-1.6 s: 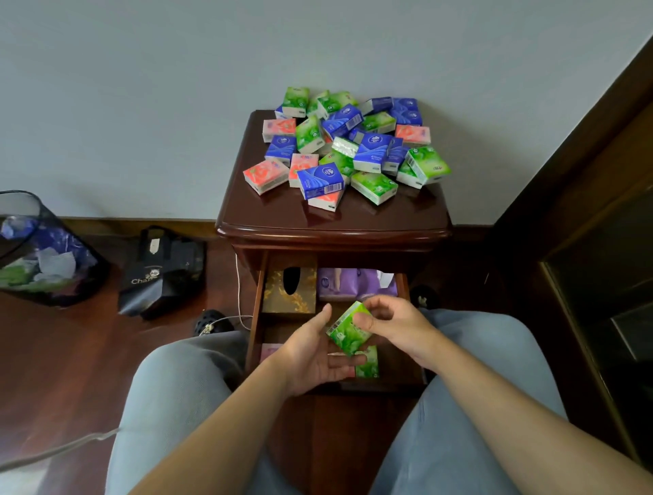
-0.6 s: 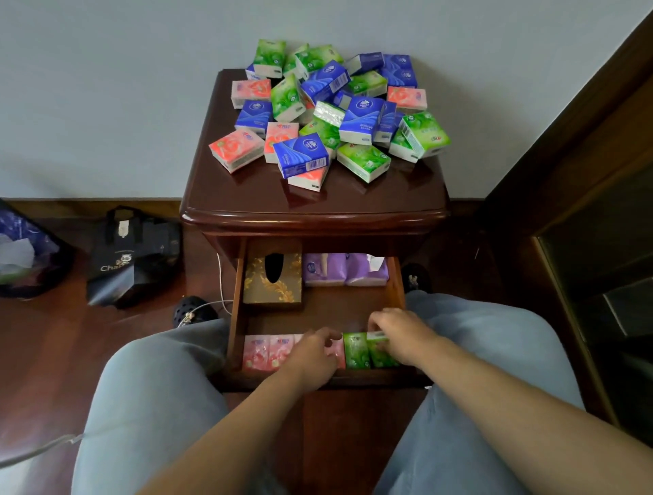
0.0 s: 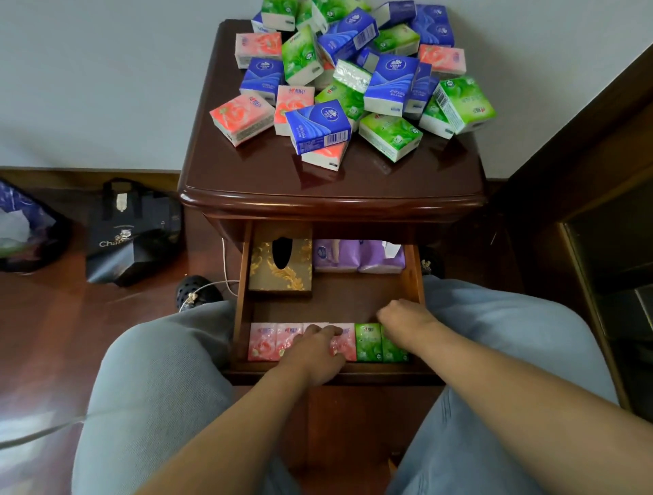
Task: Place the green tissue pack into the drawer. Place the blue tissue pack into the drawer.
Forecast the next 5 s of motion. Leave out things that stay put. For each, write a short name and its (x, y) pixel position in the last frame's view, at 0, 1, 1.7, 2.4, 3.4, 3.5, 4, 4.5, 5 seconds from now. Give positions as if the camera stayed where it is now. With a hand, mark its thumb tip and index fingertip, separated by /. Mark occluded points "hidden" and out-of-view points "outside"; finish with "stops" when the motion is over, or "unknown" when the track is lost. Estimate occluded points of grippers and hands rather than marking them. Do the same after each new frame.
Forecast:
wooden drawer with light brown interior: (333, 217) (333, 217) (335, 229) (334, 251) (334, 291) (337, 297) stops
green tissue pack: (390, 136) (390, 136) (390, 136) (390, 136) (390, 136) (390, 136) (390, 136) (389, 167) (380, 194)
blue tissue pack: (317, 127) (317, 127) (317, 127) (317, 127) (317, 127) (317, 127) (317, 127) (314, 134) (283, 211)
left hand: (341, 355)/(340, 328) (325, 285)/(294, 268) (265, 204)/(195, 207) (288, 274)/(301, 262) (315, 349)/(305, 337) (310, 308)/(303, 290) (317, 146)/(308, 80) (313, 154)/(293, 111) (288, 237)/(248, 178)
right hand: (393, 325)/(385, 321) (382, 257)/(411, 245) (397, 223)/(458, 214) (331, 304)/(353, 275) (342, 363)/(370, 350) (365, 299)/(372, 276) (378, 174)/(390, 122) (379, 186)/(409, 155) (361, 231)/(394, 184)

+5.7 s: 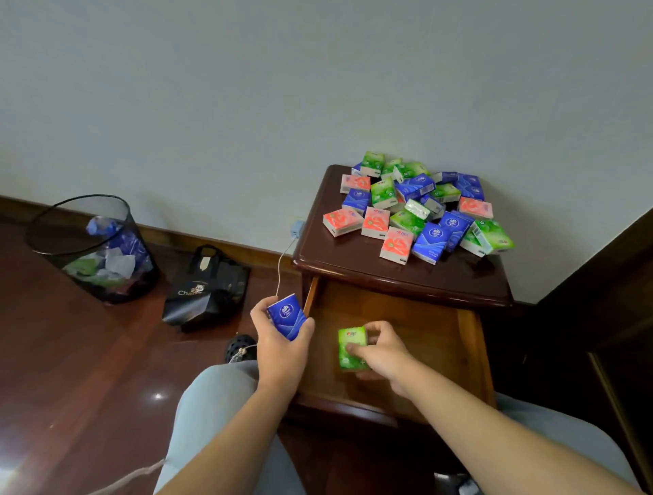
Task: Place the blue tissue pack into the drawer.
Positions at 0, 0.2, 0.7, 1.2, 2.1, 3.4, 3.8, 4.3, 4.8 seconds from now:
green tissue pack: (353, 348) (338, 323) (326, 313) stops
blue tissue pack: (288, 316) (288, 317) (290, 320) (331, 332) (351, 318) stops
pink tissue pack: (397, 245) (397, 245) (397, 245) (397, 245) (397, 245) (397, 245) (398, 245) (385, 274) (288, 323)
blue tissue pack: (431, 243) (431, 243) (431, 243) (431, 243) (431, 243) (431, 243) (443, 255) (441, 274) (379, 323)
left hand: (309, 320)/(276, 301) (298, 316)/(276, 303) (282, 311)/(278, 298) (315, 333)/(311, 303) (331, 339)/(331, 306) (380, 280)/(390, 241) (404, 269)/(404, 240) (391, 287)/(383, 249) (309, 323)/(285, 309)
right hand: (346, 346)/(360, 330) (338, 322)/(356, 315) (330, 315)/(337, 310) (323, 328)/(335, 318) (350, 317)/(365, 306) (423, 270)/(437, 242) (427, 282)/(437, 269) (423, 291)/(445, 258) (358, 342)/(377, 311)

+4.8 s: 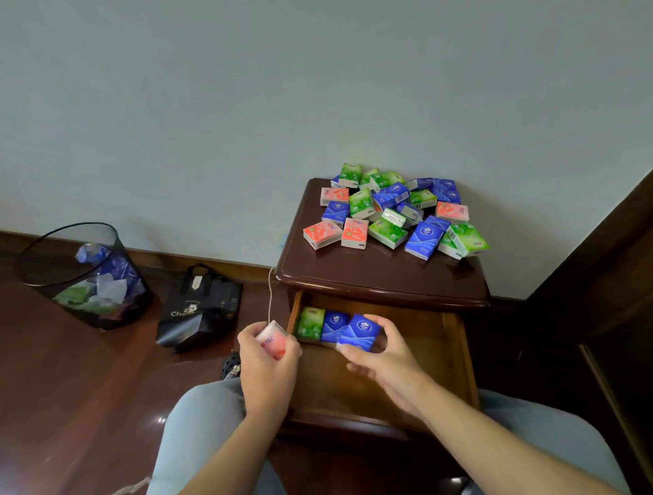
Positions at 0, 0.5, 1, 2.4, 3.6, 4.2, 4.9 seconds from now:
green tissue pack: (311, 324) (311, 324) (311, 324) (311, 324) (311, 324) (310, 309) hidden
blue tissue pack: (335, 327) (335, 327) (335, 327) (335, 327) (335, 327) (332, 311) hidden
pink tissue pack: (272, 340) (269, 338) (274, 337) (347, 348) (331, 361) (334, 345) (336, 313)
blue tissue pack: (358, 334) (308, 371) (306, 360) (303, 360) (300, 357) (304, 338) (312, 308)
left hand: (292, 338)/(268, 326) (287, 342)/(256, 318) (274, 333)/(258, 318) (294, 346)/(299, 335) (294, 360)/(289, 329) (299, 341)/(279, 318) (302, 340)/(286, 314)
right hand: (340, 354)/(359, 322) (304, 370)/(316, 362) (302, 353)/(316, 352) (332, 337)/(335, 345) (311, 384)/(344, 358) (314, 358)/(341, 330) (318, 320)/(348, 315)

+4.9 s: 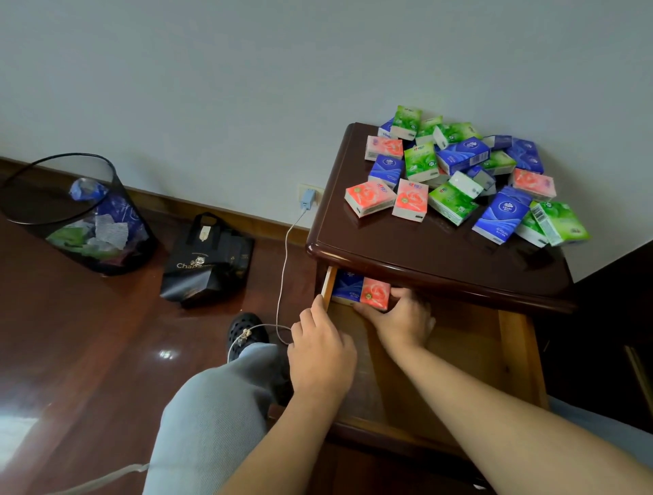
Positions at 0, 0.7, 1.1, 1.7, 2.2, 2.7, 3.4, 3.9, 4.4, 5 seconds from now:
pink tissue pack: (369, 197) (369, 197) (359, 218) (319, 295) (309, 316) (309, 321) (328, 329) (380, 338) (370, 328) (371, 323)
pink tissue pack: (410, 200) (410, 200) (407, 208) (411, 300) (360, 344) (342, 322) stops
left hand: (337, 327)/(318, 293) (377, 223)/(378, 176) (372, 227)/(358, 204) (348, 307)/(320, 275) (323, 326)/(294, 295) (303, 315)/(292, 297) (312, 314)/(315, 302) (350, 348)/(356, 316) (355, 359)/(354, 316) (363, 357)/(365, 324)
right hand: (353, 302)/(387, 297) (413, 256)/(426, 211) (386, 232)/(414, 208) (385, 304)/(394, 295) (355, 343)/(370, 340) (344, 323)/(351, 324) (342, 310)/(334, 312) (378, 338)/(393, 333) (371, 330)/(389, 319) (385, 318)/(396, 312)

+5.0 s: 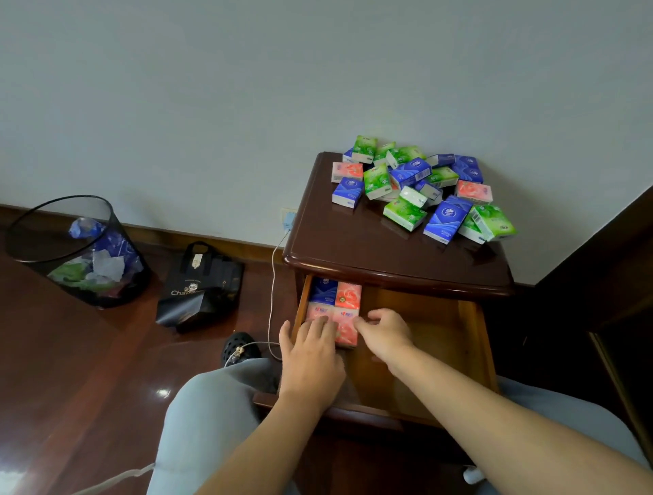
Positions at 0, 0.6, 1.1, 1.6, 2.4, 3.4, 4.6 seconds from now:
green tissue pack: (492, 221) (495, 219) (522, 227) (511, 245) (327, 370) (313, 365) (315, 355)
blue tissue pack: (446, 220) (446, 220) (450, 217) (441, 250) (284, 327) (297, 334) (341, 360)
left hand: (335, 348)/(337, 321) (420, 279)/(430, 258) (461, 225)/(450, 191) (454, 264)/(445, 215) (300, 335)/(274, 308) (284, 322)/(283, 310) (311, 366)/(300, 325)
right hand: (356, 315)/(367, 310) (491, 227)/(527, 214) (507, 227)/(533, 221) (511, 251)/(531, 235) (319, 376)/(339, 362) (331, 331)/(334, 340) (323, 389)/(353, 353)

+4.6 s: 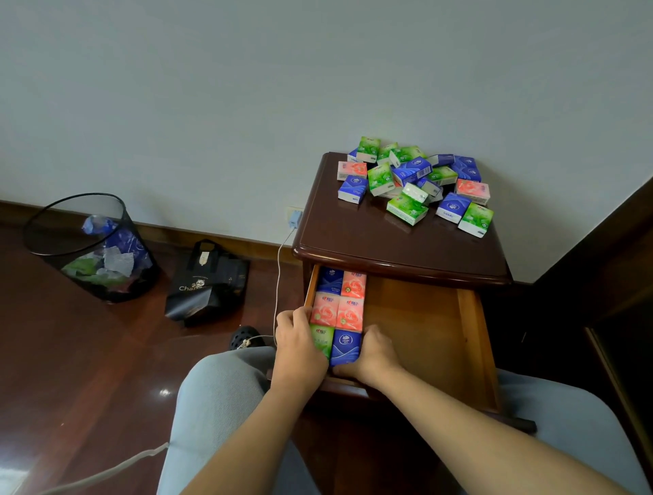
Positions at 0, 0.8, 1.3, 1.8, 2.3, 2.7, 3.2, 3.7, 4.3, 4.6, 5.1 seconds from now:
green tissue pack: (321, 341) (321, 339) hidden hidden hidden (308, 355) (308, 355) (308, 355) hidden hidden hidden
green tissue pack: (475, 219) (475, 219) (475, 219) (476, 217) (436, 250) (424, 243) (423, 243) (423, 242) (412, 327) (398, 323) (377, 302)
green tissue pack: (381, 180) (381, 180) (381, 180) (381, 180) (381, 180) (381, 180) (387, 176) (374, 213) (338, 313) stops
left hand: (319, 349)/(308, 311) (319, 348)/(308, 311) (374, 269)/(378, 241) (406, 261)/(397, 237) (407, 268)/(398, 241) (393, 210)/(384, 191) (393, 191)/(379, 149) (381, 230)/(367, 197) (357, 318)/(338, 296) (341, 315)/(332, 301) (338, 313)/(326, 297)
right hand: (329, 371)/(358, 339) (327, 353)/(360, 325) (445, 264)/(462, 243) (438, 235)/(477, 211) (423, 255)/(446, 234) (413, 249)/(423, 231) (411, 247)/(423, 230) (410, 249)/(420, 230) (405, 312)/(408, 319) (397, 321)/(401, 321) (379, 299)/(390, 302)

